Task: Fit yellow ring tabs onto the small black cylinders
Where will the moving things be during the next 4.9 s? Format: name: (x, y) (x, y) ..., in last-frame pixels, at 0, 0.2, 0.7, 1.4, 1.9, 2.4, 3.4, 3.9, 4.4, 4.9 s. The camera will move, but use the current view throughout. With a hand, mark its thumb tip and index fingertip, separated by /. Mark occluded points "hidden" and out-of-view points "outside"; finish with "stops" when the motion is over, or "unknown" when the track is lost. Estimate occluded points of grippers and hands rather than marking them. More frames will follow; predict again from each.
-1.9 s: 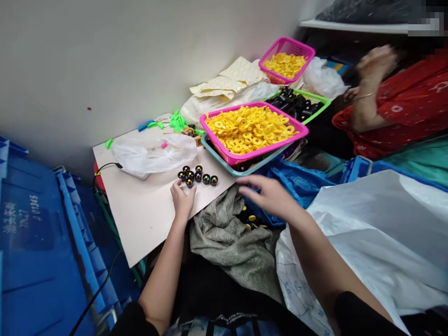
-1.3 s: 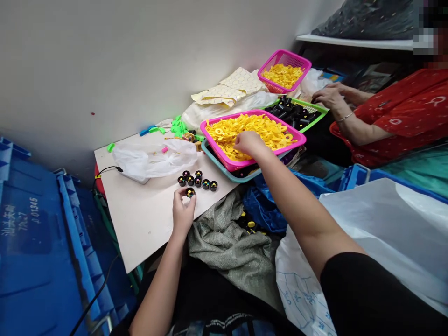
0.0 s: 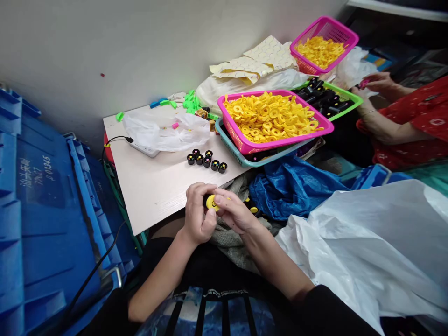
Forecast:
small black cylinder: (209, 202) (210, 202) (214, 196) (214, 202) (219, 201) (250, 201) hidden hidden hidden hidden
small black cylinder: (190, 159) (190, 159) (190, 159) (190, 159) (190, 159) (191, 157) (204, 180) (208, 196) (214, 203) (216, 203)
yellow ring tab: (213, 203) (215, 204) (216, 198) (216, 204) (219, 202) (250, 199) hidden hidden hidden hidden
yellow ring tab: hidden hidden hidden hidden hidden hidden (248, 131) (215, 193) (218, 206) (219, 204)
right hand: (214, 197)/(204, 196) (217, 198)/(205, 197) (229, 192)/(211, 197) (239, 194)/(213, 202) (219, 199)/(209, 196) (254, 193)/(252, 182) (245, 131)/(235, 131) (216, 189)/(216, 171) (219, 200)/(203, 196) (221, 195)/(209, 193)

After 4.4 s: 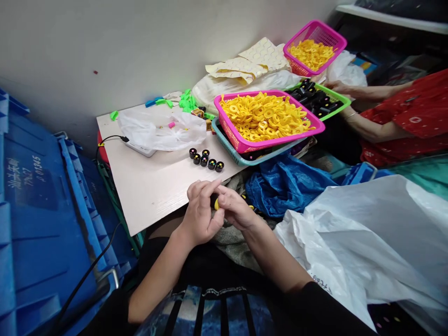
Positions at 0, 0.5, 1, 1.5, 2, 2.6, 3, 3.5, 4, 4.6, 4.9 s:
small black cylinder: (214, 201) (218, 199) (216, 197) (247, 193) hidden hidden hidden hidden hidden hidden hidden
small black cylinder: (197, 159) (197, 159) (197, 159) (197, 159) (195, 157) (196, 159) (216, 191) (218, 199) (223, 205) (221, 201) (219, 202)
yellow ring tab: (217, 203) (218, 202) (220, 199) (247, 189) hidden hidden hidden hidden hidden hidden hidden
yellow ring tab: hidden hidden hidden hidden hidden (254, 114) (224, 189) (221, 197) (226, 207) (228, 202) (224, 202)
left hand: (222, 209)/(222, 181) (221, 209)/(220, 184) (227, 211)/(223, 192) (224, 194)/(221, 173) (197, 162)/(195, 152) (199, 163)/(196, 154) (222, 199)/(222, 182) (224, 204)/(229, 185) (228, 215)/(230, 186) (226, 213)/(220, 180) (226, 212)/(219, 180)
right hand: (219, 198)/(202, 194) (220, 192)/(208, 191) (224, 196)/(210, 187) (243, 190)/(242, 182) (250, 129)/(248, 129) (248, 117)/(248, 117) (227, 186)/(227, 178) (225, 196)/(228, 186) (231, 202)/(215, 201) (231, 197)/(235, 200) (228, 196)/(232, 200)

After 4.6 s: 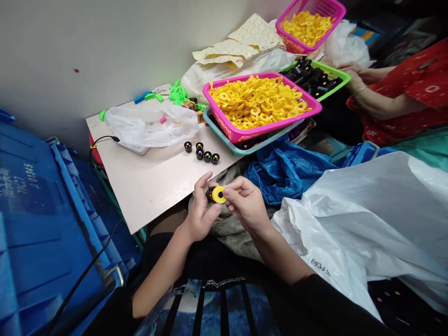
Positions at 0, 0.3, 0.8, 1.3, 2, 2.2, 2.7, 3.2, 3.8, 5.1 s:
small black cylinder: (211, 194) (208, 195) (213, 198) (210, 195) (206, 202) (209, 200) hidden hidden hidden hidden
small black cylinder: (188, 147) (188, 147) (188, 147) (188, 147) (188, 147) (188, 147) (186, 145) (183, 149) (208, 183) (212, 202)
yellow ring tab: (218, 194) (215, 195) (217, 200) (215, 196) (215, 205) (218, 202) hidden hidden hidden hidden
yellow ring tab: hidden hidden hidden hidden hidden hidden hidden hidden (225, 173) (217, 203)
left hand: (217, 206)/(210, 173) (218, 205)/(208, 173) (221, 207)/(221, 179) (209, 202)/(208, 174) (220, 220)/(223, 197) (224, 217)/(226, 192) (187, 147)/(184, 142) (188, 151)/(183, 146) (209, 190)/(214, 172) (222, 210)/(217, 182)
right hand: (221, 189)/(226, 192) (217, 188)/(224, 192) (219, 193)/(209, 193) (229, 184)/(209, 194) (212, 209)/(202, 198) (216, 202)/(206, 195) (255, 120)/(251, 121) (233, 121)/(231, 120) (238, 165)/(241, 167) (218, 196)/(208, 197)

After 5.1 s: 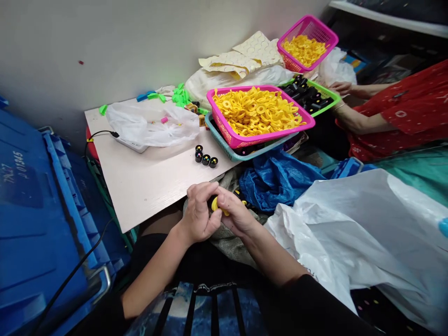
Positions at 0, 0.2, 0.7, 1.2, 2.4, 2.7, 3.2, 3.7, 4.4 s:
small black cylinder: (211, 203) (218, 207) (220, 204) (228, 207) hidden hidden hidden hidden hidden
small black cylinder: (199, 157) (199, 157) (199, 157) (199, 157) (192, 158) (195, 172) (194, 187) (201, 193) (201, 194)
yellow ring tab: (216, 204) (221, 211) (221, 209) (227, 213) hidden hidden hidden hidden hidden
yellow ring tab: hidden hidden hidden hidden hidden (250, 104) (196, 185) (203, 189) (202, 191)
left hand: (220, 212)/(219, 183) (222, 213)/(227, 189) (229, 227)/(226, 200) (231, 219)/(232, 207) (196, 162)/(191, 156) (197, 177)/(194, 166) (195, 190)/(202, 179) (203, 196)/(211, 185) (205, 193)/(209, 189)
right hand: (218, 197)/(208, 198) (217, 196)/(217, 198) (245, 203)/(205, 201) (223, 217)/(208, 193) (237, 124)/(235, 123) (249, 91)/(246, 90) (207, 190)/(197, 190) (213, 199)/(206, 198) (215, 202)/(209, 200)

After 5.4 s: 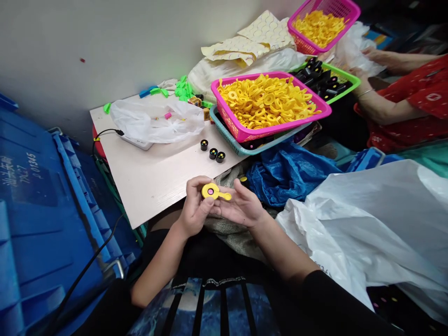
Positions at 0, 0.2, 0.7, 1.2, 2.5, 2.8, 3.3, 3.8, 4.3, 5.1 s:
small black cylinder: (208, 192) (214, 199) (220, 198) hidden hidden hidden hidden hidden hidden hidden
small black cylinder: (204, 145) (204, 145) (204, 145) (203, 144) (215, 188) (214, 190) (220, 196) (219, 199) (242, 199) hidden
small black cylinder: (214, 154) (214, 154) (214, 154) (214, 154) (214, 154) (214, 154) (214, 154) (214, 154) (214, 154) (204, 151)
yellow ring tab: (211, 191) (226, 199) (232, 197) hidden hidden hidden hidden hidden hidden hidden
yellow ring tab: hidden hidden hidden hidden (224, 188) (219, 189) (224, 199) (229, 201) (244, 192) hidden
left hand: (216, 201)/(215, 181) (228, 213)/(222, 193) (235, 212)/(230, 194) (204, 150)/(203, 138) (217, 194)/(221, 180) (220, 194)/(221, 182) (229, 203)/(230, 180) (234, 217)/(233, 192) (237, 202)/(238, 175) (206, 154)/(207, 146)
right hand: (230, 183)/(211, 195) (234, 191)/(208, 191) (225, 196)/(216, 182) (259, 129)/(253, 131) (231, 188)/(232, 186) (222, 190)/(227, 188) (224, 191)/(213, 188) (239, 199)/(214, 192) (236, 194)/(234, 181) (247, 112)/(252, 115)

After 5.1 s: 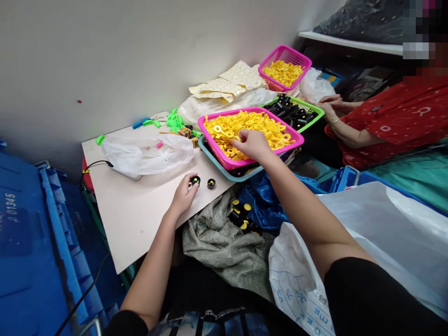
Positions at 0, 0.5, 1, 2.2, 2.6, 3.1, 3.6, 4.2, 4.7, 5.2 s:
small black cylinder: (195, 181) (202, 205) (202, 222) (210, 226) (205, 229) (207, 225) (211, 233) (204, 233) (204, 232) (203, 243)
yellow ring tab: hidden (238, 143) (207, 219) (216, 225) (215, 226) (211, 223) (219, 230) (215, 232) (214, 229) (214, 238)
left hand: (197, 184)/(197, 176) (206, 210)/(206, 195) (209, 229)/(212, 208) (219, 231)/(215, 205) (221, 240)/(217, 216) (208, 235)/(212, 212) (228, 243)/(217, 220) (216, 248)/(216, 223) (220, 249)/(217, 219) (219, 249)/(211, 234)
right hand: (232, 144)/(237, 146) (232, 145)/(229, 146) (210, 220)/(203, 194) (214, 216)/(206, 217) (217, 229)/(211, 226) (228, 221)/(208, 226) (217, 220)/(203, 212) (218, 235)/(203, 220) (214, 224)/(204, 220) (212, 249)/(203, 229)

